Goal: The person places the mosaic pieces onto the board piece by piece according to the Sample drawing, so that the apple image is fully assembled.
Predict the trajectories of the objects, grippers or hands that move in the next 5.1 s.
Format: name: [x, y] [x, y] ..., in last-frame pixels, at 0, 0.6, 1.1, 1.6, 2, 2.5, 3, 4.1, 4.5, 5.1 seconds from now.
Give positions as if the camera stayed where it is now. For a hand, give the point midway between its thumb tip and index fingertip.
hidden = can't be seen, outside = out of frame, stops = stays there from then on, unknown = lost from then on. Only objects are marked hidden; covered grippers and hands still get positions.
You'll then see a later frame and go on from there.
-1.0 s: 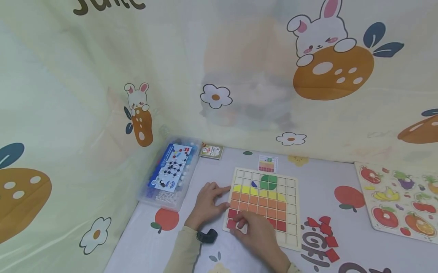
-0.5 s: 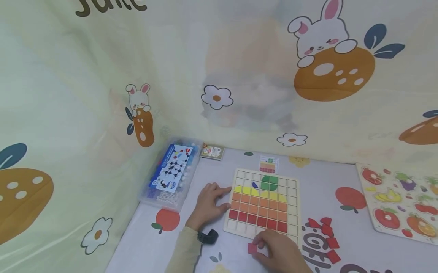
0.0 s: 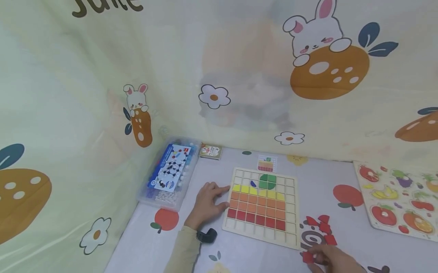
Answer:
red quarter-circle mosaic tile: [311, 221] [311, 220] [310, 220] [306, 213] [291, 205] [276, 201] [253, 209] [230, 224] stops
right hand: [310, 256] [317, 222] [313, 221] [308, 210] [294, 200] [281, 200] [258, 203] [237, 220] stops

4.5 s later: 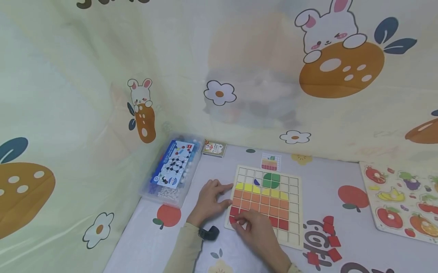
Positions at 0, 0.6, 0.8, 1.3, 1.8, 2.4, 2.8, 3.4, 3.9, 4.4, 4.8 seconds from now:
red square mosaic tile: [329, 229] [329, 229] [329, 229] [329, 229] [329, 230] [329, 231] [326, 235] [322, 229] [297, 216] [264, 219] [245, 221]
right hand: [240, 219] [241, 219] [241, 219] [242, 219] [308, 210] [328, 229] [325, 231] [323, 223] [300, 213] [268, 218] [251, 221]

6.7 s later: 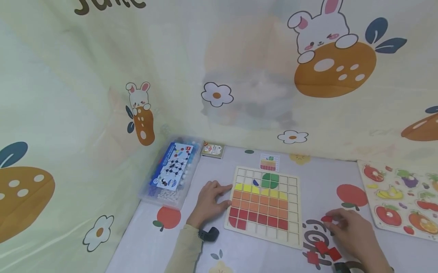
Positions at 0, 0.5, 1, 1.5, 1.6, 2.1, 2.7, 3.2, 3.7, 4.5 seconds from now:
red square mosaic tile: [322, 247] [322, 247] [322, 246] [326, 241] [326, 240] [329, 240] [299, 218] [259, 221] [252, 226] [251, 227]
right hand: [330, 218] [327, 221] [319, 242] [322, 236] [322, 235] [326, 238] [301, 216] [263, 219] [258, 224] [284, 225]

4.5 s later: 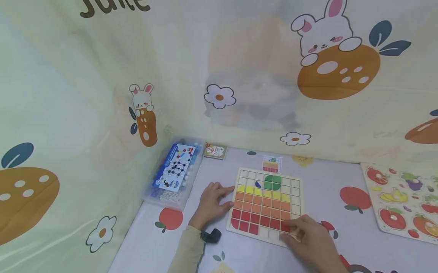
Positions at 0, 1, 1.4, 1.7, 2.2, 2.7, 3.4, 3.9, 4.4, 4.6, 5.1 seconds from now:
red square mosaic tile: [316, 261] [316, 261] [316, 261] [316, 261] [316, 261] [316, 261] hidden hidden [325, 258] [326, 257] [327, 248]
red square mosaic tile: [344, 261] [344, 262] [328, 246] [306, 234] [272, 234] [265, 232] stops
right hand: [286, 227] [339, 262] [325, 240] [308, 229] [278, 233] [270, 230] [275, 230] [315, 248] [322, 253] [324, 255] [324, 241]

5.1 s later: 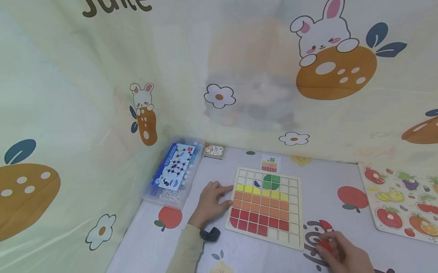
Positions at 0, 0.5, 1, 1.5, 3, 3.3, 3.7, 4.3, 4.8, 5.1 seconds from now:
red square mosaic tile: [324, 246] [298, 231] [276, 234] stops
red quarter-circle mosaic tile: [326, 224] [326, 224] [326, 224] [326, 224] [325, 227] [324, 225] [321, 223] [301, 230] [287, 236] [285, 235]
right hand: [322, 240] [301, 230] [281, 232] [282, 232] [328, 225] [324, 221] [320, 218] [301, 229] [288, 234] [287, 233]

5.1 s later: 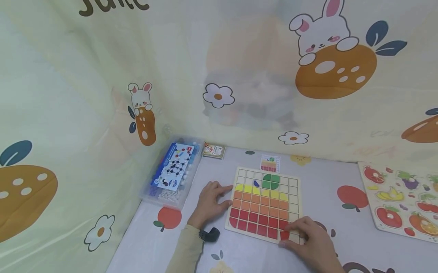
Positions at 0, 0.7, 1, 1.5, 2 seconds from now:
right hand: [287, 233] [287, 232] [293, 227] stops

